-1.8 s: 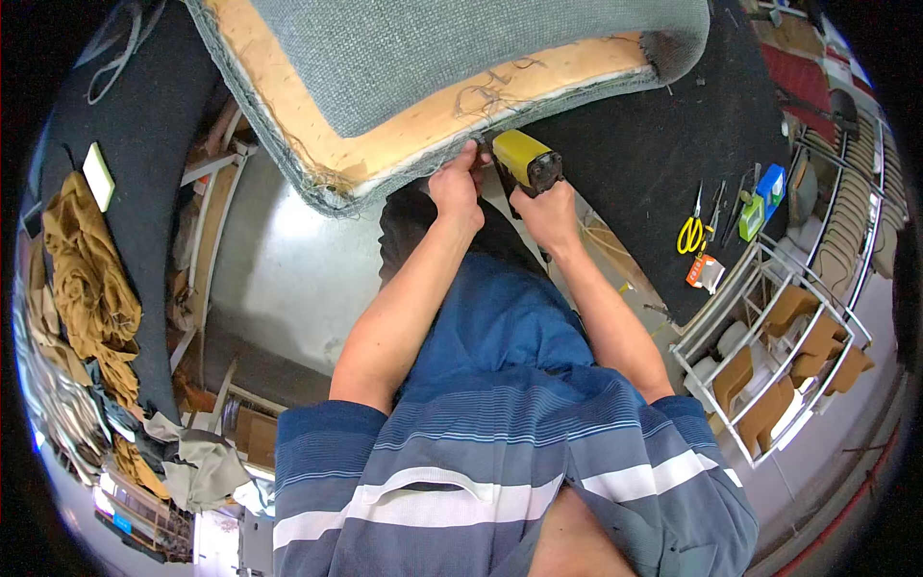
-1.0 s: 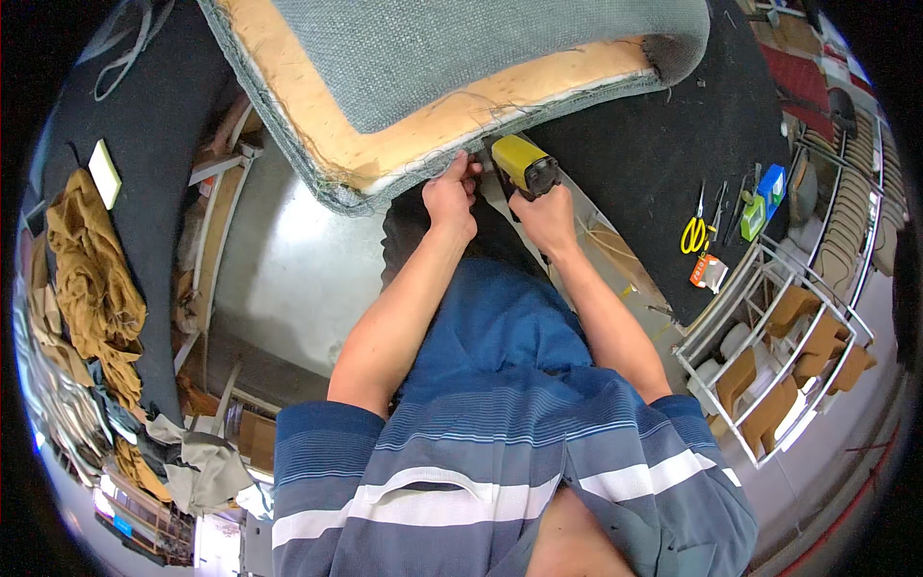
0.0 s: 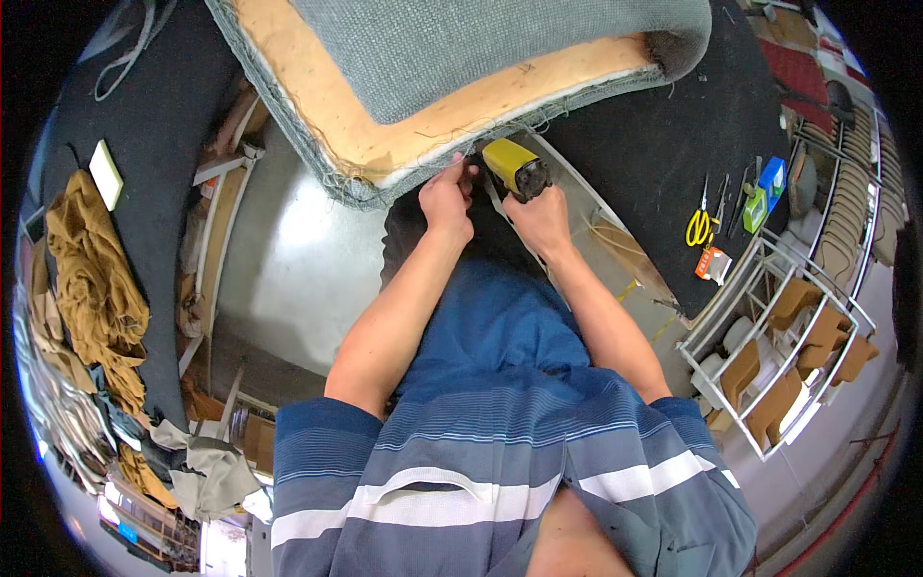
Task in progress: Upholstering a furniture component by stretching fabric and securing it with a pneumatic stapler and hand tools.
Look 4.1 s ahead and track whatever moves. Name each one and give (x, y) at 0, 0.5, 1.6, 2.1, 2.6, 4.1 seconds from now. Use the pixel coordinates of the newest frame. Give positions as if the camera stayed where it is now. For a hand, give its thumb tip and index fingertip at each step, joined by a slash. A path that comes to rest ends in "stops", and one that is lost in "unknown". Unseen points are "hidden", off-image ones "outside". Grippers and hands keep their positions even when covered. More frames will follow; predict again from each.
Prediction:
yellow pneumatic stapler: (515, 173) (509, 176) (529, 171) (520, 181) (504, 179) (490, 186)
left hand: (459, 155)/(467, 163) (457, 156)/(467, 164) (430, 134)/(437, 136) (434, 167)/(443, 173) (437, 165)/(444, 171) (434, 171)/(440, 179)
right hand: (509, 196)/(515, 179) (502, 198)/(508, 179) (513, 192)/(509, 183) (512, 203)/(513, 205) (494, 201)/(501, 208) (483, 212)/(487, 198)

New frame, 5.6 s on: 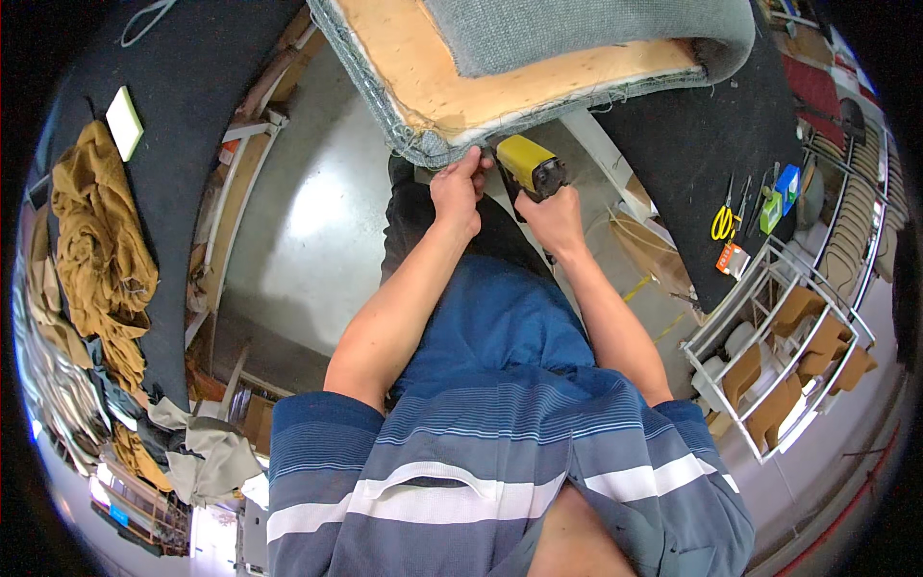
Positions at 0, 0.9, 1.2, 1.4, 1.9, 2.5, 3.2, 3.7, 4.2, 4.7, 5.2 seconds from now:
gray upholstered wooden chair piece: (505, 38) (504, 41) (507, 42) (504, 43) (502, 42) outside outside hidden hidden hidden hidden
yellow pneumatic stapler: (529, 170) (512, 176) (514, 178) (508, 182) (500, 178) (659, 213) (763, 178) (763, 178) hidden hidden hidden
left hand: (475, 149)/(482, 161) (471, 152)/(479, 167) (462, 157)/(466, 166) (460, 157)/(464, 166) (458, 157)/(463, 167) (375, 146)/(406, 140) (330, 143)/(368, 109) unknown
right hand: (522, 195)/(525, 176) (511, 199)/(516, 181) (511, 199)/(516, 182) (505, 203)/(511, 186) (494, 201)/(504, 174) (612, 222)/(629, 199) (648, 80)/(635, 58) unknown

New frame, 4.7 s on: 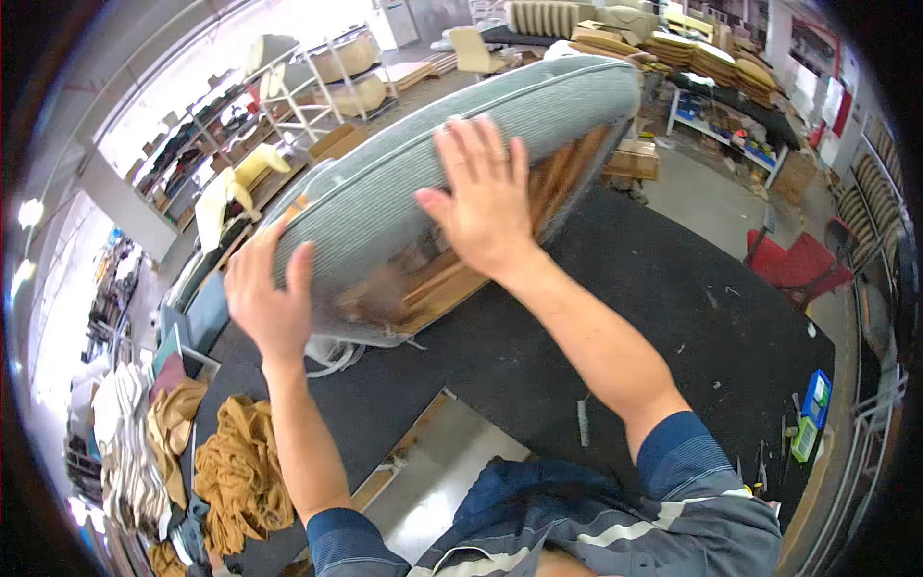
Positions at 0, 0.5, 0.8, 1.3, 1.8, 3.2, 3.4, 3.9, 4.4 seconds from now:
gray upholstered wooden chair piece: (461, 202) (443, 204) (429, 215) (437, 206) (437, 207) (502, 187) (501, 189) stops
left hand: (303, 246)/(277, 226) (315, 278)/(266, 232) (307, 305)/(221, 243) (315, 304)/(262, 247) (339, 204)/(334, 206) (320, 230)/(309, 235) (319, 233)/(309, 237) (298, 250)/(289, 258) (287, 254)/(276, 272)
right hand: (421, 195)/(445, 133) (422, 195)/(449, 136) (424, 199)/(449, 138) (421, 205)/(446, 145) (411, 184)/(417, 147) (355, 208)/(371, 202) (354, 212)/(371, 205) stops

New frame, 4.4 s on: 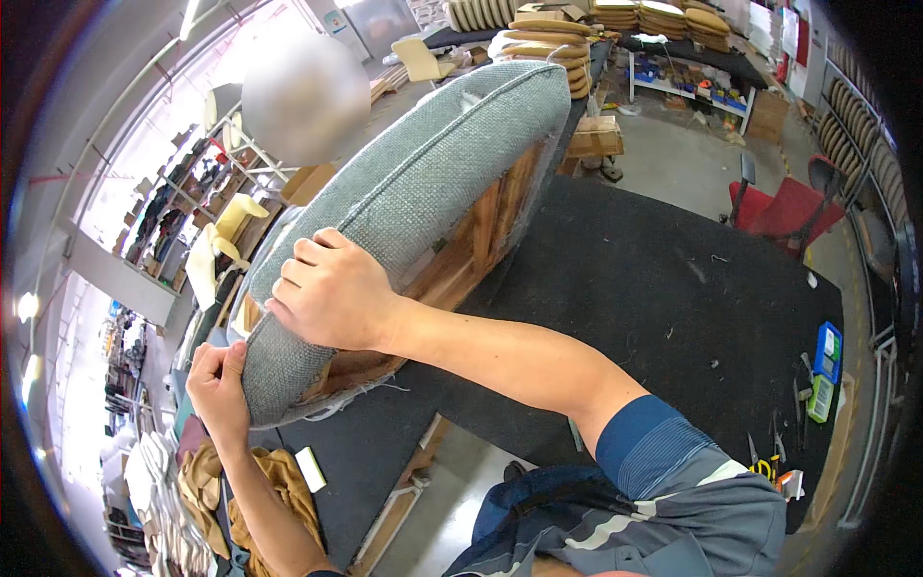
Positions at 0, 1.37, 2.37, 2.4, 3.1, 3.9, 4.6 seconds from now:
gray upholstered wooden chair piece: (414, 238) (331, 310) (525, 431) (529, 433) (557, 464) stops
yellow pneumatic stapler: hidden hidden (667, 484) (667, 484) (701, 443) (621, 519) (600, 527)
left hand: (238, 343)/(236, 358) (299, 404)/(248, 363) (530, 535)/(520, 522) (535, 532)/(525, 517) (529, 505)/(522, 501) (552, 510)/(531, 489) (533, 512)/(531, 497)
right hand: (276, 305)/(294, 293) (285, 324)/(275, 302) (625, 446)/(633, 432) (624, 447)/(632, 434) (688, 465)/(710, 440) (612, 534)/(613, 524) (594, 541)/(593, 531)

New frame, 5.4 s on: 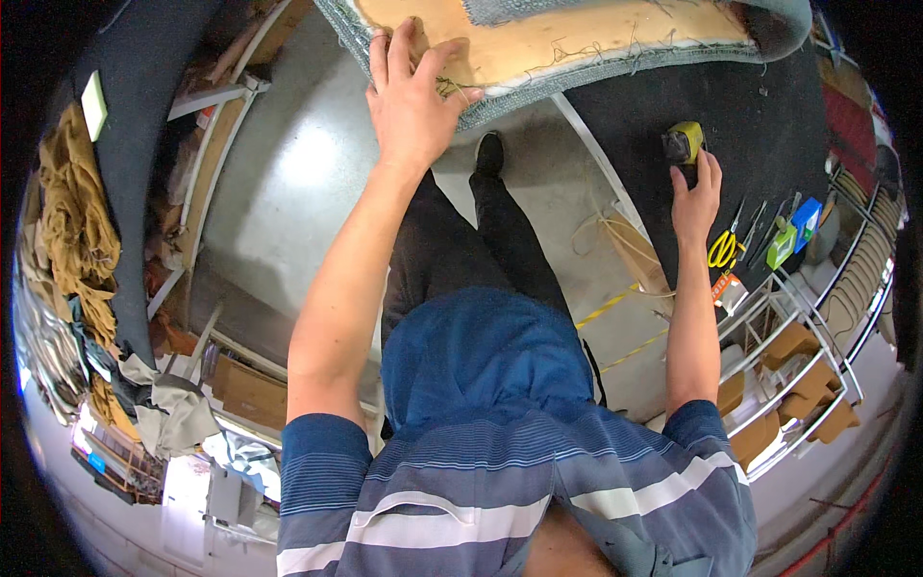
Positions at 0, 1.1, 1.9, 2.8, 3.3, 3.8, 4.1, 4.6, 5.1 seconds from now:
gray upholstered wooden chair piece: (534, 32) (537, 31) (529, 30) (518, 20) outside outside (513, 8) (525, 26) (528, 25)
long screwdriver with yellow and black handle: (748, 241) (748, 241) (748, 241) (748, 241) (748, 241) (734, 236) (744, 239) (574, 212) (548, 196)
left hand: (474, 96)/(458, 49) (462, 107)/(462, 53) (458, 105)/(457, 49) (467, 103)/(461, 48) (419, 93)/(406, 55) (459, 110)/(380, 53) (445, 103)/(376, 54) (463, 103)/(400, 45) (469, 104)/(404, 49)
right hand: (674, 170)/(698, 149) (479, 115)/(485, 133) (470, 118)/(470, 132) (652, 212)/(650, 204) (715, 241)/(723, 240) (717, 239)/(726, 236) (730, 241)/(739, 244) (576, 231)/(583, 194) (574, 219)/(571, 187)

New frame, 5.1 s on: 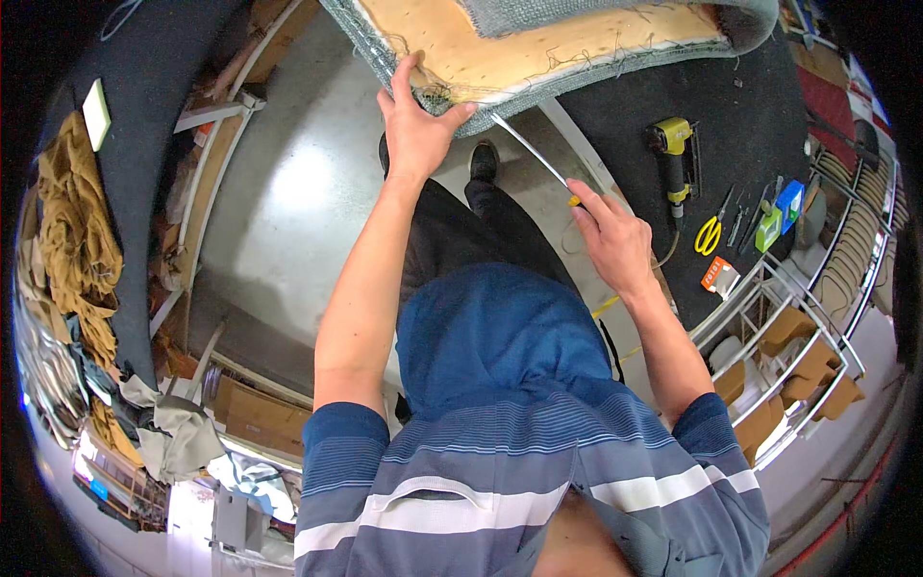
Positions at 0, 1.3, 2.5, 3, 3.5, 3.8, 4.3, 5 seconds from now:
long screwdriver with yellow and black handle: (562, 185) (554, 184) (577, 219) (555, 195) (554, 186) (552, 186) (543, 194) (544, 195)
left hand: (473, 110)/(411, 58) (471, 111)/(410, 54) (462, 117)/(411, 56) (462, 119)/(411, 54) (454, 118)/(412, 53) (457, 116)/(415, 54) (457, 119)/(413, 53) (455, 125)/(409, 54)
right hand: (577, 213)/(572, 183) (561, 205)/(558, 179) (580, 242)/(582, 232) (565, 221)/(566, 188) (575, 210)/(564, 182) (572, 210)/(563, 181) (554, 219)/(555, 190) (552, 219)/(551, 191)

